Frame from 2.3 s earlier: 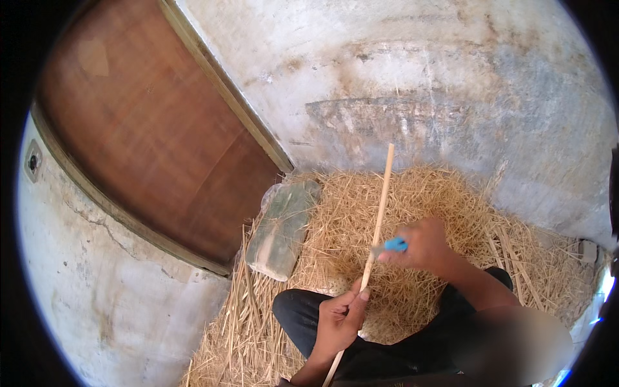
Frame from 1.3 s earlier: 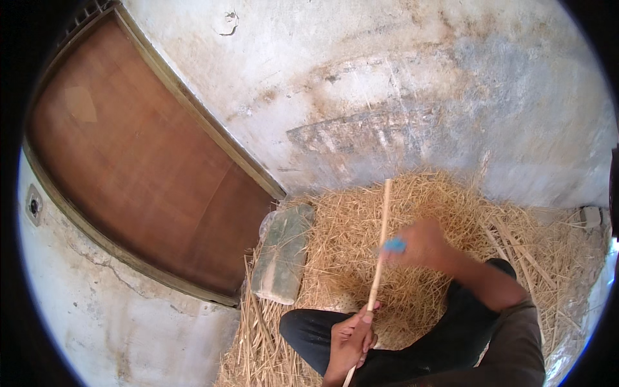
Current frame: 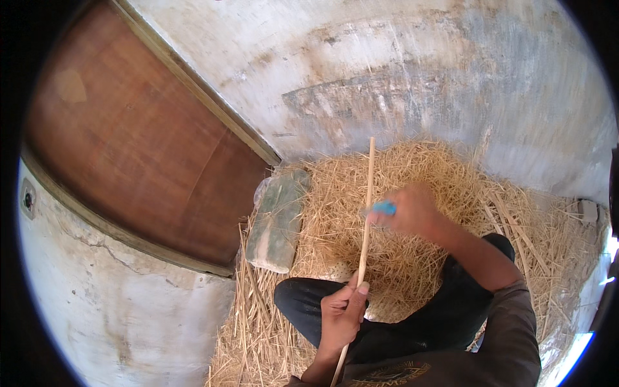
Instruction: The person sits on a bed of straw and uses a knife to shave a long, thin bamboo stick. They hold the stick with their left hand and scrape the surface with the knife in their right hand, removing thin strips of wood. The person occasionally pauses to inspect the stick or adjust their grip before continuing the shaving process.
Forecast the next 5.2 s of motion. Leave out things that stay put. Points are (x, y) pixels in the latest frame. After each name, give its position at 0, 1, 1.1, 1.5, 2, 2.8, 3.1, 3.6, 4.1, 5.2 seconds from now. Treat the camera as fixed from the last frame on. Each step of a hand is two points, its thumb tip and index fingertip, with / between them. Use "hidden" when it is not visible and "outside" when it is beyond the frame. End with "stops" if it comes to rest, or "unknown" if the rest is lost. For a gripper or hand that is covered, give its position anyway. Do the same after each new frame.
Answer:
long thin bamboo stick: (364, 259) (367, 272) (360, 269) (354, 266) (362, 268) (351, 268) (356, 272) (354, 269) (360, 276) (352, 271)
blue utility knife: (385, 208) (437, 139) (409, 183) (374, 244) (391, 183) (373, 235) (380, 216) (379, 208) (389, 181) (375, 215)
left hand: (366, 285)/(365, 269) (360, 309)/(364, 293) (356, 298)/(358, 281) (359, 293)/(355, 274) (363, 298)/(359, 280) (349, 291)/(355, 275) (354, 300)/(358, 283) (355, 296)/(353, 279) (360, 308)/(359, 289) (354, 301)/(354, 287)
right hand: (366, 223)/(397, 214) (419, 132)/(437, 154) (387, 186)/(409, 192) (362, 259)/(393, 237) (372, 200)/(404, 193) (359, 255)/(392, 234) (365, 233)/(398, 219) (361, 225)/(394, 212) (373, 195)/(405, 188) (358, 230)/(390, 219)

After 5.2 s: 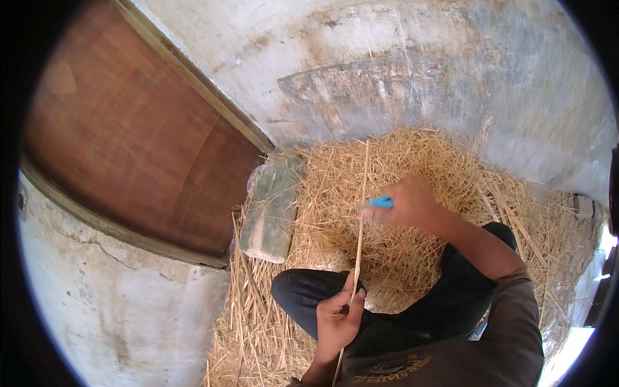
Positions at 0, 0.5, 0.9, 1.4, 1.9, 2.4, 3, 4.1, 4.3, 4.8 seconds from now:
long thin bamboo stick: (358, 261) (357, 265) (352, 251) (357, 259) (353, 255) (357, 253) (358, 248) (357, 246) (387, 249) (359, 242)
blue utility knife: (381, 202) (372, 242) (369, 243) (380, 221) (381, 206) (375, 215) (384, 210) (375, 222) (423, 123) (387, 203)
left hand: (361, 293)/(360, 279) (358, 296)/(352, 276) (352, 287)/(347, 267) (357, 294)/(354, 280) (355, 290)/(352, 276) (357, 295)/(359, 295) (362, 284)/(356, 264) (359, 291)/(356, 275) (374, 310)/(371, 288) (358, 278)/(358, 261)
right hand: (364, 218)/(395, 206) (362, 260)/(391, 238) (358, 263)/(388, 239) (368, 239)/(397, 223) (367, 225)/(396, 203) (363, 231)/(393, 211) (369, 224)/(399, 211) (364, 232)/(394, 213) (406, 119)/(431, 140) (369, 226)/(397, 213)

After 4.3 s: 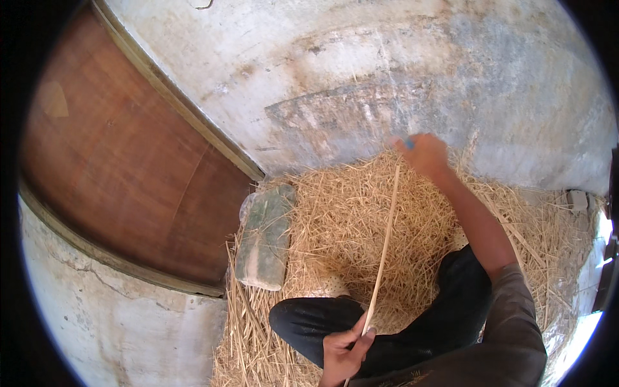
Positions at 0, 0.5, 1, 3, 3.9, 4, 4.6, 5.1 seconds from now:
long thin bamboo stick: (381, 273) (353, 268) (355, 273) (352, 276) (352, 277) (354, 282) (350, 284) (359, 290)
blue utility knife: (409, 144) (378, 228) (370, 247) (370, 233) (370, 266) (373, 232) (366, 250) (413, 147)
left hand: (373, 332)/(368, 312) (354, 304)/(353, 287) (361, 311)/(355, 294) (354, 312)/(354, 295) (348, 313)/(354, 295) (351, 315)/(356, 297) (351, 316)/(355, 300) (354, 320)/(359, 306)
right hand: (391, 142)/(418, 160) (361, 253)/(389, 237) (358, 255)/(386, 234) (358, 257)/(387, 238) (360, 280)/(390, 253) (358, 251)/(391, 232) (354, 260)/(385, 241) (392, 146)/(415, 166)

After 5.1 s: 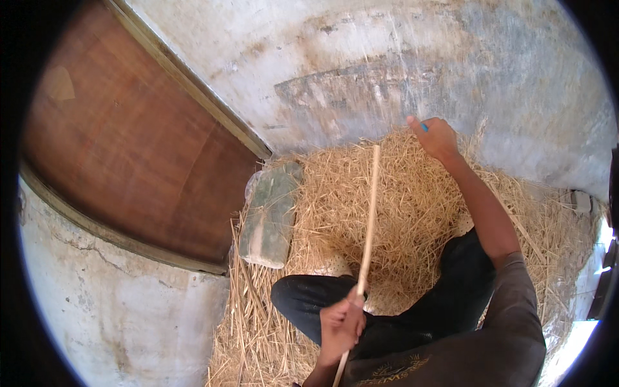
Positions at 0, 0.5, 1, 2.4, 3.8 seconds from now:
long thin bamboo stick: (365, 265) (387, 236) (364, 232) (357, 238) (353, 233)
blue utility knife: (424, 127) (413, 159) (379, 240) (379, 204) (372, 229)
left hand: (358, 295)/(364, 281) (378, 278)/(382, 263) (365, 268)/(364, 253) (357, 279)/(356, 263) (348, 273)/(355, 258)
right hand: (403, 125)/(425, 147) (391, 150)/(394, 164) (371, 244)/(398, 225) (363, 223)/(395, 210) (360, 249)/(389, 227)

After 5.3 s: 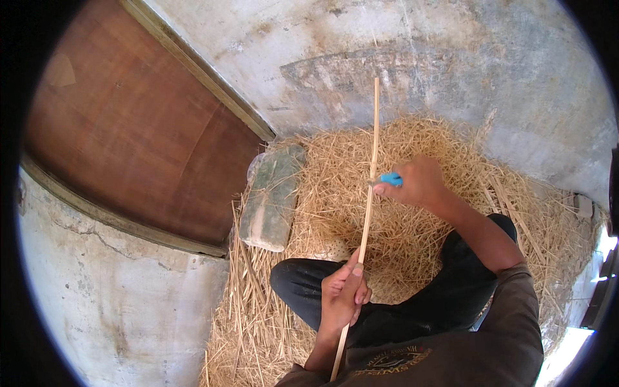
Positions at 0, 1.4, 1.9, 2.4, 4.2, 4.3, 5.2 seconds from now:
blue utility knife: (390, 179) (379, 192) (384, 214) (388, 178) (425, 133) (421, 142) (388, 182)
left hand: (358, 270)/(360, 249) (358, 274)/(354, 251) (358, 278)/(354, 256) (357, 277)/(355, 255) (357, 298)/(359, 279) (354, 293)/(357, 273) (356, 293)/(362, 272)
right hand: (369, 209)/(400, 195) (362, 209)/(393, 197) (369, 225)/(398, 212) (365, 212)/(396, 200) (410, 121)/(430, 139) (401, 141)/(423, 153) (371, 205)/(400, 188)

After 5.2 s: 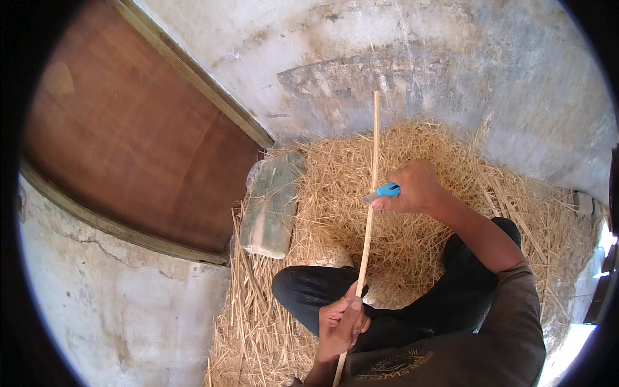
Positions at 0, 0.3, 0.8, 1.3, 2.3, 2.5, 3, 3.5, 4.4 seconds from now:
long thin bamboo stick: (368, 238) (362, 242) (378, 234) (362, 226) (353, 260) (360, 264) (364, 262) (359, 266) (355, 260)
blue utility knife: (388, 191) (382, 187) (407, 169) (385, 193) (373, 240) (384, 205) (390, 193) (382, 218) (378, 240)
left hand: (358, 302)/(363, 281) (357, 302)/(364, 282) (363, 302)/(363, 282) (364, 252)/(363, 234) (356, 279)/(354, 259) (361, 283)/(359, 263) (363, 286)/(362, 268) (361, 291)/(359, 272) (354, 281)/(359, 264)
right hand: (371, 214)/(399, 196) (376, 179)/(403, 172) (384, 177)/(395, 190) (366, 204)/(378, 207) (364, 246)/(393, 226) (369, 222)/(399, 212) (371, 221)/(402, 209) (369, 236)/(398, 222) (368, 247)/(398, 231)

